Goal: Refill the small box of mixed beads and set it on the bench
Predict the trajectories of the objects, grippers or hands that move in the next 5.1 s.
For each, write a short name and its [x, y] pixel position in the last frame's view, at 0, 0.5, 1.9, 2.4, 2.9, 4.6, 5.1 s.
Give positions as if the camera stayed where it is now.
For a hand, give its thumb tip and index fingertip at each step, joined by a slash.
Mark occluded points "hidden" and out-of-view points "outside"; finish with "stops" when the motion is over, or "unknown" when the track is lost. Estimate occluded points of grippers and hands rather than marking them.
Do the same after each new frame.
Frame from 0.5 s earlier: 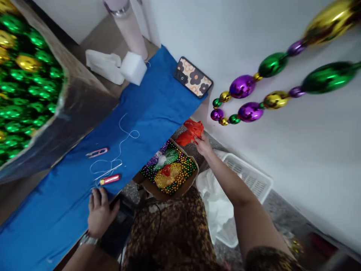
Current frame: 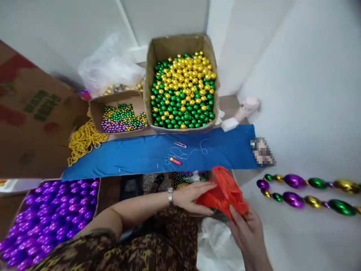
red plastic bag: [223, 193] [122, 158] [121, 151] [100, 140] [100, 108] [106, 82] [101, 86]
left hand: [210, 211]/[217, 183] [116, 155]/[121, 163] [110, 162]/[114, 164] [108, 158]/[112, 155] [80, 100]/[92, 104] unknown
right hand: [229, 206]/[229, 197] [129, 153]/[137, 152] unknown

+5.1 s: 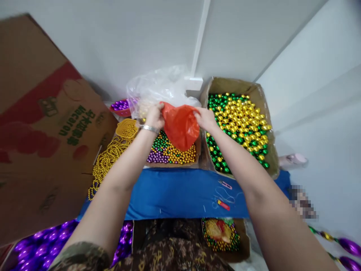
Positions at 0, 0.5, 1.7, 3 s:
red plastic bag: [180, 125] [181, 137] [184, 136] [186, 197]
left hand: [166, 105]/[162, 107] [177, 140]/[172, 134] [174, 125]/[171, 123] [182, 194]/[185, 187]
right hand: [193, 111]/[190, 111] [192, 125]/[185, 120] [205, 131]/[201, 126] [193, 207]/[188, 193]

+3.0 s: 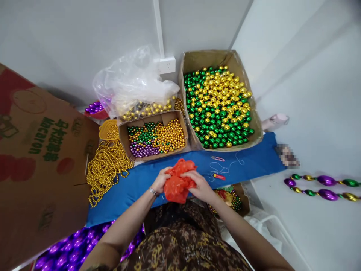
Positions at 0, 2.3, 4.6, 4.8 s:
red plastic bag: [179, 181] [243, 217] [252, 202] [252, 202]
left hand: [175, 179]/[177, 172] [230, 199]/[228, 205] [197, 203]/[195, 200] [186, 195]/[182, 187]
right hand: [186, 187]/[180, 176] [227, 218]/[228, 203] unknown

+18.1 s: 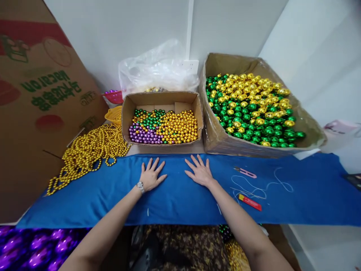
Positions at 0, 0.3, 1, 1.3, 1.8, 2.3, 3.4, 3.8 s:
left hand: [166, 174]/[165, 162] [176, 178]/[177, 165] [175, 177]/[175, 165] [175, 170]/[172, 158] [151, 141]/[149, 142] [152, 144]/[149, 144] [153, 143]/[151, 141] [154, 144]/[152, 141]
right hand: [186, 171]/[185, 160] [186, 171]/[185, 160] [184, 174]/[184, 161] [186, 171]/[186, 159] [178, 129]/[182, 117] [171, 128]/[174, 117] [163, 129]/[160, 121] [195, 135]/[205, 123]

